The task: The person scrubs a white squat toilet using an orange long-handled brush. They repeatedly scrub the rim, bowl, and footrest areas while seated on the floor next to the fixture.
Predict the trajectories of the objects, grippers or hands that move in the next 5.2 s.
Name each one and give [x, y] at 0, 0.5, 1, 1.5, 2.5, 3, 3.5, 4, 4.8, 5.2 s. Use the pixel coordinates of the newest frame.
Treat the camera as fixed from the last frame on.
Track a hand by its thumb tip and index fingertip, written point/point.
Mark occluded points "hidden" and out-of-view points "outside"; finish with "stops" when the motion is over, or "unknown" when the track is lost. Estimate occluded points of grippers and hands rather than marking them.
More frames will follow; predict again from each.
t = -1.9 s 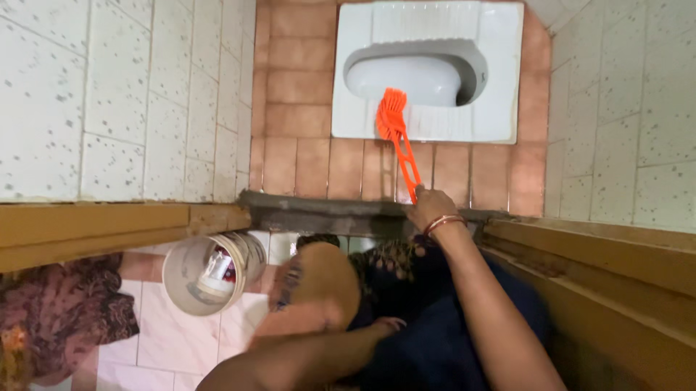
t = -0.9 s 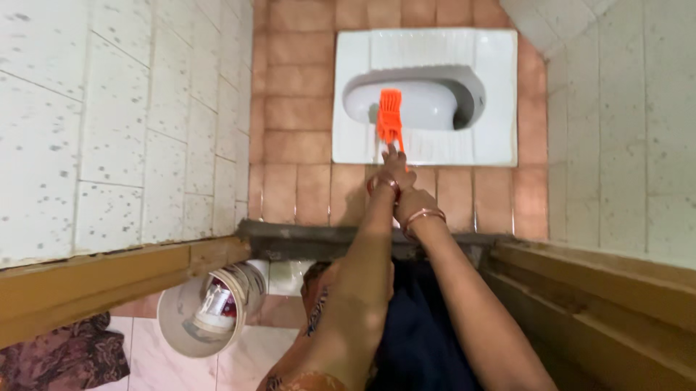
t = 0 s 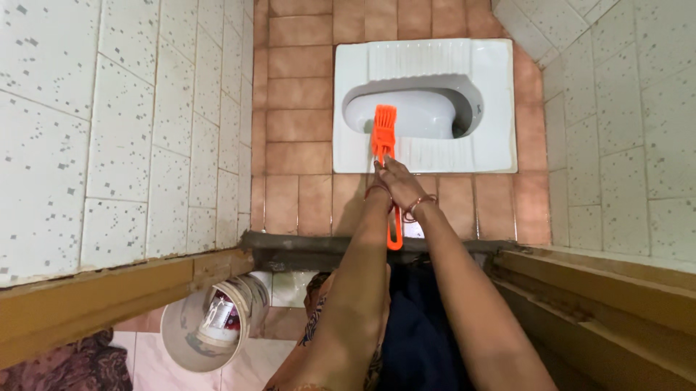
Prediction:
orange long-handled toilet brush: [385, 155] [386, 158] [411, 156] [441, 167] [463, 169] [351, 134] [365, 99] [482, 97] [554, 173] [477, 179]
left hand: [400, 190]/[398, 167] [399, 196]/[395, 175] [421, 198]/[418, 177] [435, 209]/[435, 186] [449, 222]/[453, 196] [364, 172]/[355, 145] [390, 139]/[373, 109] [496, 151]/[491, 127] [551, 226]/[550, 227] [479, 216]/[466, 215]
right hand: [385, 172]/[392, 155] [377, 174]/[381, 175] [401, 166]/[405, 176] [422, 176]/[426, 186] [440, 177]/[446, 192] [363, 173]/[366, 169] [391, 166]/[391, 158] [492, 158]/[494, 153] [544, 250]/[557, 240] [459, 241]/[471, 243]

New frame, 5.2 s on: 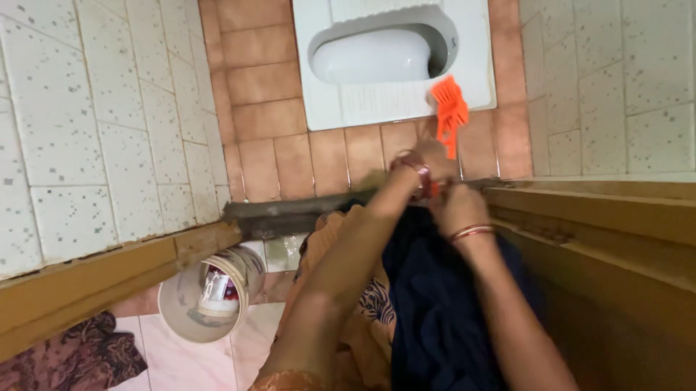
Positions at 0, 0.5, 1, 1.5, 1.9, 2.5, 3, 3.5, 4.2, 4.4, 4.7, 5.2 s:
orange long-handled toilet brush: [448, 133] [350, 104] [433, 78] [389, 75] [371, 92] [457, 64] [491, 130] [502, 79] [310, 40] [428, 21] [514, 43] [506, 151]
left hand: [454, 170]/[442, 171] [377, 131]/[371, 142] [406, 145]/[407, 147] [402, 134]/[398, 132] [372, 141]/[367, 135] [384, 148]/[384, 144] [390, 145]/[388, 141] [384, 147]/[384, 144] [360, 131]/[357, 128] [361, 125]/[359, 126] [368, 130]/[366, 126] [371, 132]/[373, 129]
right hand: [436, 196]/[448, 197] [379, 141]/[381, 139] [452, 107]/[447, 104] [404, 94]/[398, 100] [411, 119]/[407, 126] [496, 92]/[498, 92] [537, 187]/[528, 185] [505, 141]/[499, 143] [367, 68]/[360, 63] [447, 55]/[452, 50] [529, 112]/[535, 101] [504, 218]/[515, 212]

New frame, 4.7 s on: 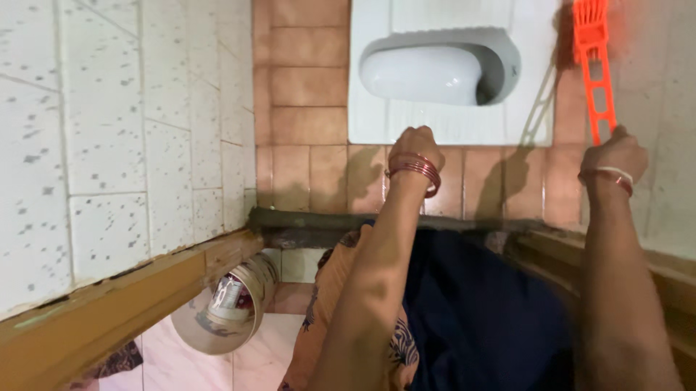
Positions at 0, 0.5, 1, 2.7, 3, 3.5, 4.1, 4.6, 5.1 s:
orange long-handled toilet brush: [596, 71] [570, 190] [539, 66] outside [318, 75] [503, 164] [421, 162] [441, 174] [487, 183]
left hand: [428, 153]/[424, 147] [431, 155]/[431, 151] [425, 139]/[418, 130] [404, 101]/[398, 68] [392, 104]/[384, 74] [433, 165]/[433, 140] [424, 195]/[420, 185] [442, 188]/[434, 177] [503, 212]/[485, 191]
right hand: [601, 149]/[608, 137] [559, 262]/[570, 257] [526, 107]/[523, 110] [460, 42]/[466, 56] [366, 137]/[363, 130] [519, 223]/[533, 224] [432, 249]/[454, 220] [438, 260]/[466, 235] [490, 261]/[516, 243]

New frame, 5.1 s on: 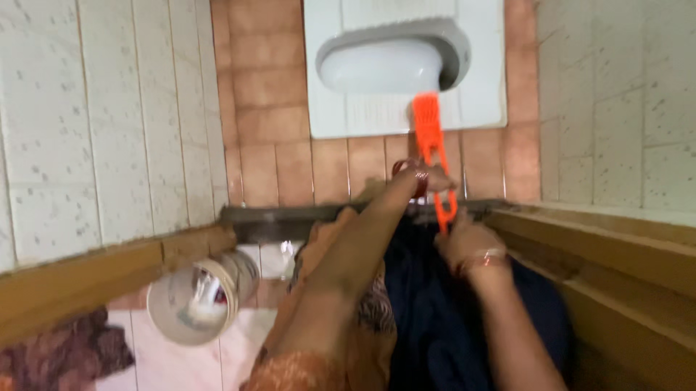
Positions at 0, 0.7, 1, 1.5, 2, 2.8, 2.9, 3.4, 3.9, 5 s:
orange long-handled toilet brush: [435, 159] [483, 162] [462, 146] [399, 120] [423, 157] [332, 139] [338, 138] [452, 140] [431, 138] [475, 91]
left hand: [454, 185]/[441, 169] [466, 144]/[456, 146] [436, 129]/[435, 124] [424, 127]/[420, 114] [419, 124]/[419, 117] [370, 100]/[368, 81] [369, 100]/[368, 81] [422, 228]/[426, 219] [386, 175]/[387, 167] [386, 144]/[384, 150]
right hand: [438, 230]/[463, 211] [463, 229]/[467, 223] [455, 208]/[476, 212] [408, 203]/[426, 195] [416, 230]/[438, 208] [363, 221]/[369, 195] [374, 203]/[374, 192] [451, 205]/[463, 196] [447, 192]/[461, 213] [465, 149]/[476, 151]

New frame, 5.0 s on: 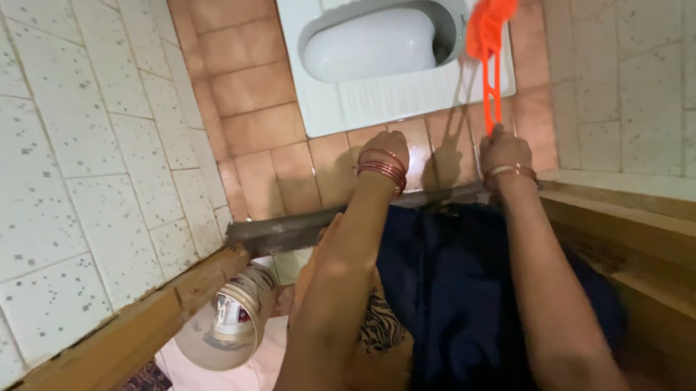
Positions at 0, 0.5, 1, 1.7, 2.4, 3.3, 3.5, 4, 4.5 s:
orange long-handled toilet brush: [492, 67] [380, 47] [342, 51] [398, 23] [526, 30] [465, 139] [401, 144] [435, 150] [455, 131]
left hand: [398, 142]/[395, 148] [344, 109]/[332, 90] [334, 121]/[325, 113] [347, 118]/[345, 119] [346, 121]/[348, 129] [428, 170]/[418, 167] [448, 173]/[432, 178] [449, 220]/[446, 214] [442, 189]/[436, 170]
right hand: [485, 136]/[496, 136] [385, 104]/[394, 88] [371, 98]/[390, 116] [411, 65]/[421, 51] [522, 113]/[540, 80] [471, 201]/[486, 192] [425, 228]/[431, 225] [439, 250]/[443, 236] [405, 231]/[410, 214]

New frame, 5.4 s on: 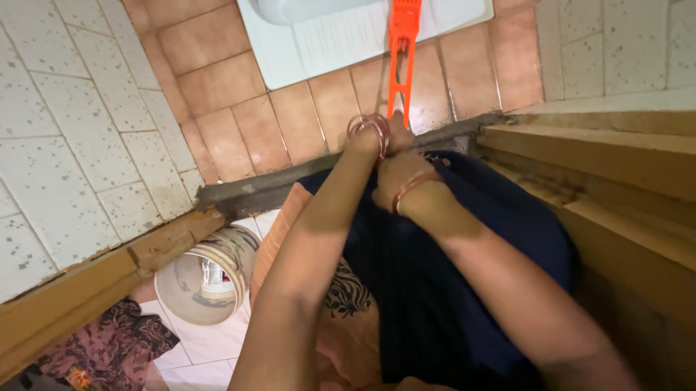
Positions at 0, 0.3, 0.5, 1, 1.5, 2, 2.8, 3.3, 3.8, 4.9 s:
orange long-handled toilet brush: [401, 67] [373, 63] [375, 70] [335, 82] [318, 103] [303, 92] [308, 95] [308, 91] [311, 91] [320, 82]
left hand: [402, 137]/[395, 104] [397, 120]/[381, 98] [396, 131]/[383, 112] [369, 146]/[342, 118] [367, 169]/[352, 154] [362, 154]/[345, 144] [365, 156]/[348, 150] [360, 142]/[343, 140] [349, 127]/[337, 137] [339, 89]/[309, 67]
right hand: [381, 190]/[391, 180] [377, 178]/[381, 176] [376, 190]/[381, 184] [351, 198]/[360, 185] [356, 208]/[359, 190] [351, 196]/[356, 183] [354, 194]/[361, 187] [360, 179]/[354, 168] [348, 175]/[351, 143] [327, 151]/[344, 108]

